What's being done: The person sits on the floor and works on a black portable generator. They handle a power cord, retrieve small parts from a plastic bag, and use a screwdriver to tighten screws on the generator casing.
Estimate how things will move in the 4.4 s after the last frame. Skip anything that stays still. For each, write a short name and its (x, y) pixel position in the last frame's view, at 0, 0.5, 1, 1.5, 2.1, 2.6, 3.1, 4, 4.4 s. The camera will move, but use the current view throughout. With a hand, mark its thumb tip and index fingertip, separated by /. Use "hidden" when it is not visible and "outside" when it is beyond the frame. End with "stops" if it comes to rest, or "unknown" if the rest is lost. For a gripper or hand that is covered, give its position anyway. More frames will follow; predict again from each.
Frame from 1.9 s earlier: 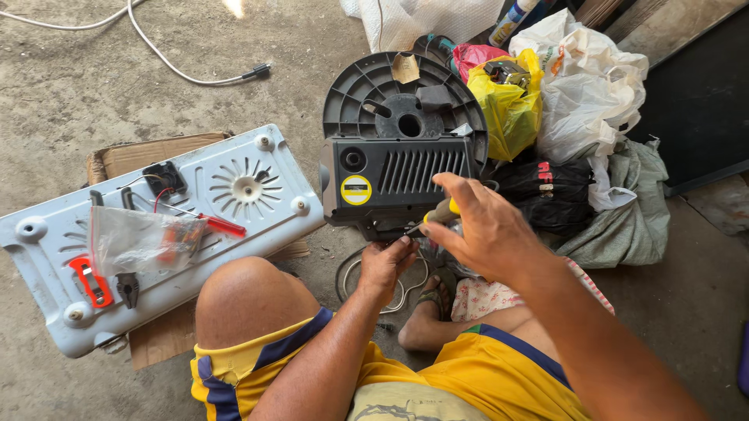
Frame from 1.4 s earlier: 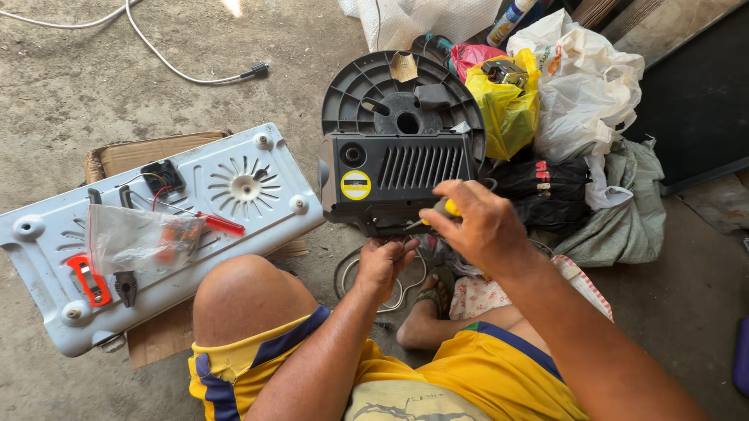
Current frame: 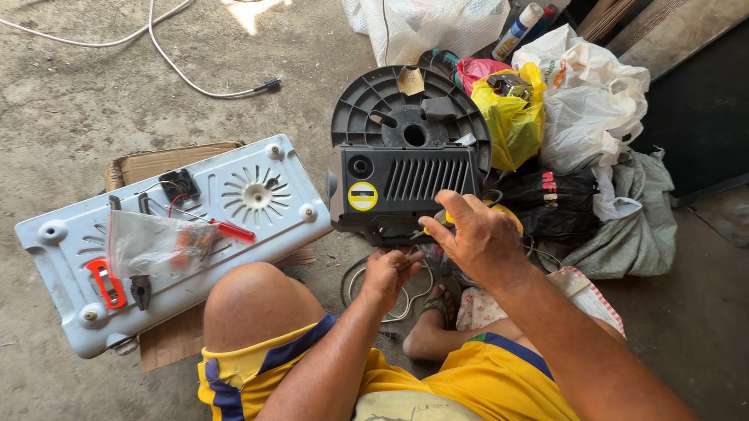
yellow and grey screwdriver: (441, 222) (442, 225) (448, 227) (416, 230) (396, 226) (402, 221) (392, 230) (388, 228) (385, 231)
left hand: (405, 258)/(407, 243) (404, 257)/(404, 244) (388, 238)/(378, 227) (387, 230)/(386, 229) stops
right hand: (430, 228)/(439, 197) (437, 235)/(445, 207) (448, 235)/(452, 204) (421, 240)/(426, 212) (395, 240)/(385, 205) (394, 227)/(398, 193) (383, 228)/(384, 206) (382, 234)/(373, 199) (383, 236)/(375, 208)

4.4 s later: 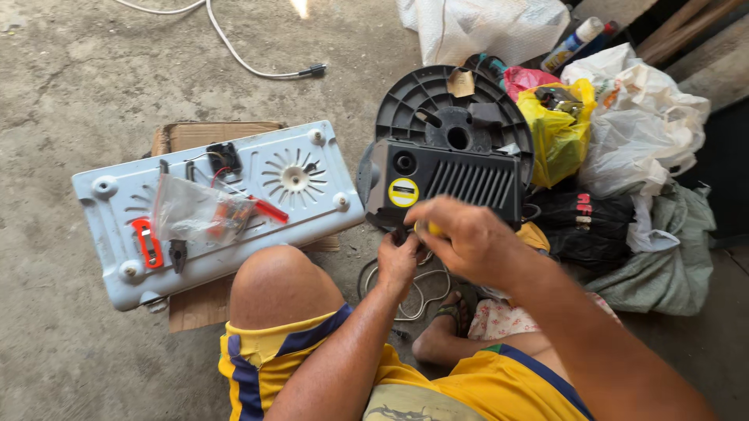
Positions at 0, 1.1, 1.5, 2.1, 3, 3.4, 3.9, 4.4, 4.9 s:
yellow and grey screwdriver: (428, 227) (453, 226) (440, 216) (436, 227) (434, 205) (409, 196) (390, 193) (398, 191) (385, 194)
left hand: (421, 230)/(418, 232) (425, 241)/(420, 239) (422, 236)/(417, 234) (419, 236)/(416, 236) (405, 222)/(361, 200) (399, 212)/(373, 194) (393, 211)/(372, 192) (405, 229)/(364, 178) (399, 242)/(377, 172)
right hand: (426, 231)/(421, 202) (436, 234)/(447, 199) (431, 236)/(432, 207) (419, 241)/(429, 207) (435, 217)/(445, 187) (411, 210)/(412, 181) (393, 213)/(387, 190) (397, 209)/(390, 169) (384, 211)/(366, 170)

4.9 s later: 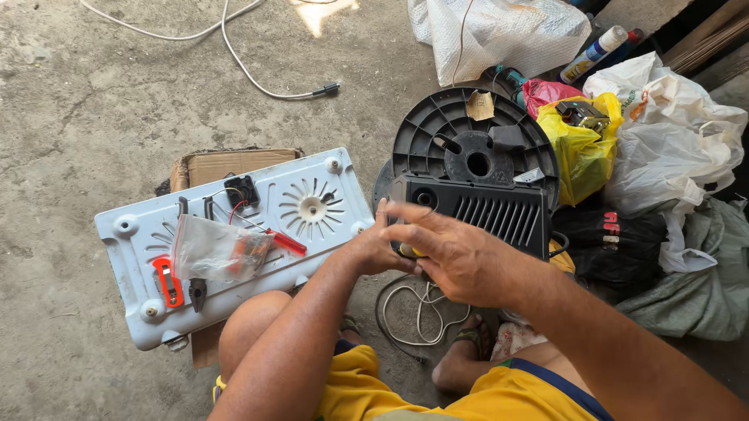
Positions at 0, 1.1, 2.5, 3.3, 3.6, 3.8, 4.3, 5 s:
yellow and grey screwdriver: (410, 248) (426, 228) (421, 241) (413, 248) (414, 249) (416, 239) (421, 245) (467, 154)
left hand: (419, 275)/(394, 200) (419, 268)/(384, 199) (421, 264)/(384, 198) (421, 268)/(398, 207) (421, 267)/(385, 201) (420, 266)/(383, 201) (393, 257)/(381, 206) (433, 191)/(416, 173)
right hand: (409, 263)/(390, 225) (407, 253)/(403, 227) (408, 258)/(413, 223) (405, 259)/(406, 225) (410, 261)/(403, 227) (410, 254)/(413, 224) (411, 258)/(415, 227) (460, 165)/(473, 125)

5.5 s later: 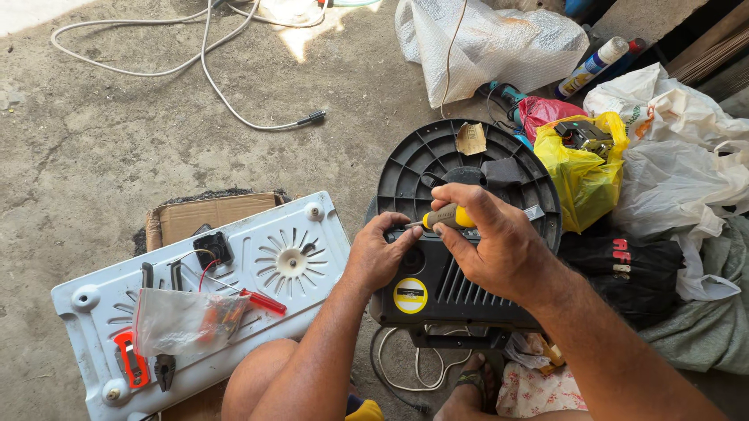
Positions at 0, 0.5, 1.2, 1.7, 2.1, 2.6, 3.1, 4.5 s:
yellow and grey screwdriver: (445, 218) (418, 220) (420, 222) (421, 227) (475, 223) (503, 240) (483, 245) (480, 235)
left hand: (419, 232)/(407, 223) (414, 229)/(414, 219) (414, 231)/(415, 223) (418, 235)/(407, 223) (416, 239)/(420, 223) (450, 231)/(464, 218) (458, 250)/(465, 241) (471, 246)/(474, 237)
right hand: (438, 232)/(440, 192) (418, 232)/(407, 195) (414, 236)/(407, 194) (423, 235)/(419, 212) (478, 234)/(475, 212) (504, 252)/(501, 229) (483, 253)/(479, 233) (481, 229)/(509, 221)

